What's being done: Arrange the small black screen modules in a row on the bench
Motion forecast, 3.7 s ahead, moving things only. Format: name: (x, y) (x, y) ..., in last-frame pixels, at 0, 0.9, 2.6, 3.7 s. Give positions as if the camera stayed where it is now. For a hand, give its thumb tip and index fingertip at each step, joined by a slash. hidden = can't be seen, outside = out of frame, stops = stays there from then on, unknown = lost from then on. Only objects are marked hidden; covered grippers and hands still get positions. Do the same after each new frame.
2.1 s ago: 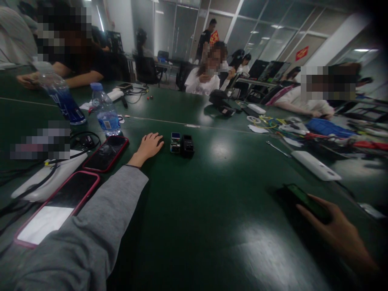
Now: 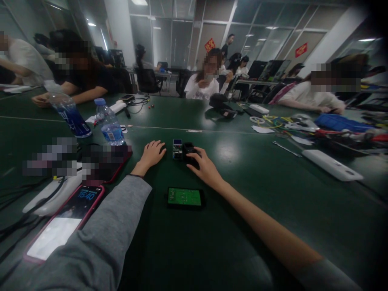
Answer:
right hand: (188, 165)/(187, 155) (204, 151)/(201, 149) (303, 185)/(331, 162) (188, 154)/(188, 151)

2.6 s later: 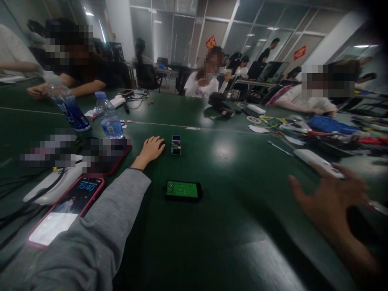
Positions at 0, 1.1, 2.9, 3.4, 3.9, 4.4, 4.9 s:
green circuit board with small screen: (176, 145) (178, 145) hidden hidden hidden (195, 162) (179, 173)
black plastic module case: hidden hidden hidden hidden hidden (195, 165) (179, 174)
right hand: (291, 178)/(317, 158) (187, 149)/(186, 146) unknown

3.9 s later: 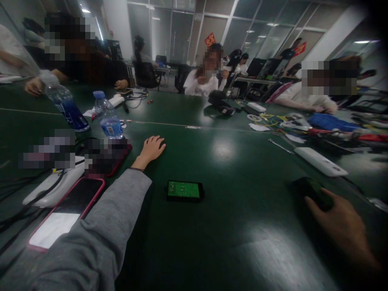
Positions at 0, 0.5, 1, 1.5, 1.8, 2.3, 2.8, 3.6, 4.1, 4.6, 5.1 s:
green circuit board with small screen: (184, 190) (184, 190) (183, 191) (185, 177) (189, 157) (192, 148) (195, 149) (190, 155) (190, 159) (192, 162) (195, 162)
black plastic module case: (185, 193) (185, 193) (183, 195) (184, 181) (188, 160) (190, 151) (194, 151) (189, 154) (190, 157) (192, 162) (195, 163)
green circuit board with small screen: hidden (196, 162) (180, 173) (188, 167) (197, 152) (201, 145) (204, 144) hidden hidden (194, 151) (196, 153)
black plastic module case: hidden (196, 165) (180, 175) (188, 168) (197, 152) (201, 146) (204, 144) (193, 141) (191, 144) (194, 148) (197, 150)
left hand: (164, 145)/(164, 139) (164, 145)/(164, 139) (164, 145)/(163, 139) (164, 145)/(163, 139) (164, 145)/(163, 139) (164, 145)/(164, 139) (164, 145)/(164, 139) (168, 139)/(169, 135) (181, 134)/(187, 139) (183, 136)/(186, 141) (184, 137)/(187, 141)
right hand: (297, 194)/(307, 183) (201, 171)/(196, 158) (186, 210)/(179, 171) (187, 187)/(186, 164) (188, 163)/(197, 150) (189, 156)/(207, 140) (197, 159)/(205, 141) (200, 164)/(191, 146) (202, 166)/(187, 149) (193, 171)/(196, 145) (195, 168)/(212, 142)

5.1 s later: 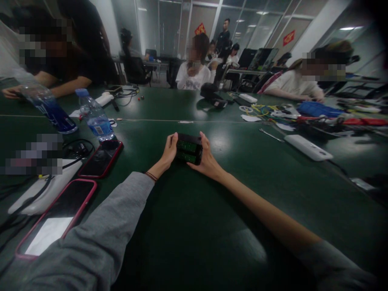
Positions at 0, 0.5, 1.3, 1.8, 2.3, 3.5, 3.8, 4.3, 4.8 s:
green circuit board with small screen: (189, 157) (191, 155) hidden hidden hidden (190, 153) (184, 149) (176, 143) (180, 144)
black plastic module case: (189, 158) (192, 155) (189, 157) hidden hidden (188, 150) (178, 142) stops
green circuit board with small screen: (189, 147) (192, 149) (190, 151) (187, 165) (184, 179) stops
black plastic module case: (190, 144) (193, 145) (190, 146) (191, 149) (189, 153) (190, 141) (198, 143) (186, 157) (186, 156)
left hand: (175, 132)/(179, 136) (185, 139)/(181, 136) (184, 141)/(181, 136) (184, 146)/(184, 137) (183, 155)/(184, 139) (186, 155)/(182, 136) (178, 149)/(175, 135) (172, 145)/(171, 136) (175, 139)/(176, 135)
right hand: (189, 162)/(203, 135) (190, 160)/(202, 133) (191, 165)/(198, 137) (194, 161)/(197, 141) (196, 163)/(195, 144) (201, 142)/(199, 136) (207, 142)/(205, 136) (195, 161)/(193, 152) (187, 188)/(188, 167)

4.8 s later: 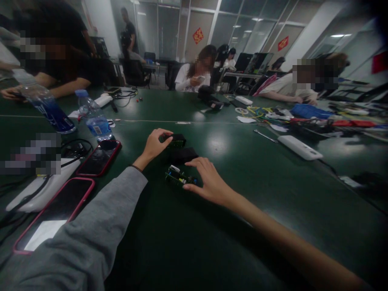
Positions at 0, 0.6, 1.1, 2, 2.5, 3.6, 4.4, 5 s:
green circuit board with small screen: (180, 177) (184, 166) (181, 163) (182, 164) hidden hidden hidden hidden
black plastic module case: (182, 155) (184, 154) (180, 154) (186, 157) (208, 148) (209, 145) (209, 145) (202, 146)
left hand: (172, 139)/(173, 135) (182, 155)/(187, 149) (180, 161)/(186, 150) (178, 143)/(180, 139) (172, 147)/(168, 132) (172, 151)/(170, 139) (171, 145)/(171, 133) (172, 142)/(172, 134)
right hand: (183, 185)/(184, 166) (189, 174)/(182, 162) (185, 168)/(184, 150) (188, 165)/(186, 149) (210, 152)/(213, 144) (179, 150)/(179, 136) (182, 154)/(177, 143) (198, 151)/(198, 136)

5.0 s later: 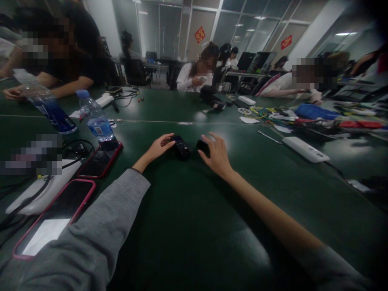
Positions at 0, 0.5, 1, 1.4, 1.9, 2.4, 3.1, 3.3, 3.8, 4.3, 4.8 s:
black plastic module case: (181, 146) (181, 147) (178, 146) (173, 145) (172, 145) (172, 145) (172, 145) (172, 145) (172, 145) (172, 145) (176, 133)
black plastic module case: (204, 147) (191, 143) (188, 144) (215, 142) (203, 143) (200, 135) (211, 141) stops
left hand: (173, 143)/(173, 135) (175, 144)/(174, 134) (174, 144)/(174, 133) (169, 142)/(169, 130) (169, 141)/(169, 130) (168, 141)/(169, 130) (169, 142)/(170, 130) (169, 141)/(169, 131) (169, 141)/(169, 131) (164, 135)/(165, 129) (155, 133)/(156, 127)
right hand: (200, 152)/(200, 137) (192, 152)/(194, 136) (188, 153)/(189, 138) (214, 150)/(219, 139) (201, 151)/(206, 140) (201, 146)/(206, 131) (211, 144)/(216, 135) (201, 149)/(200, 136) (200, 150)/(197, 140) (179, 149)/(183, 134) (172, 142)/(175, 126)

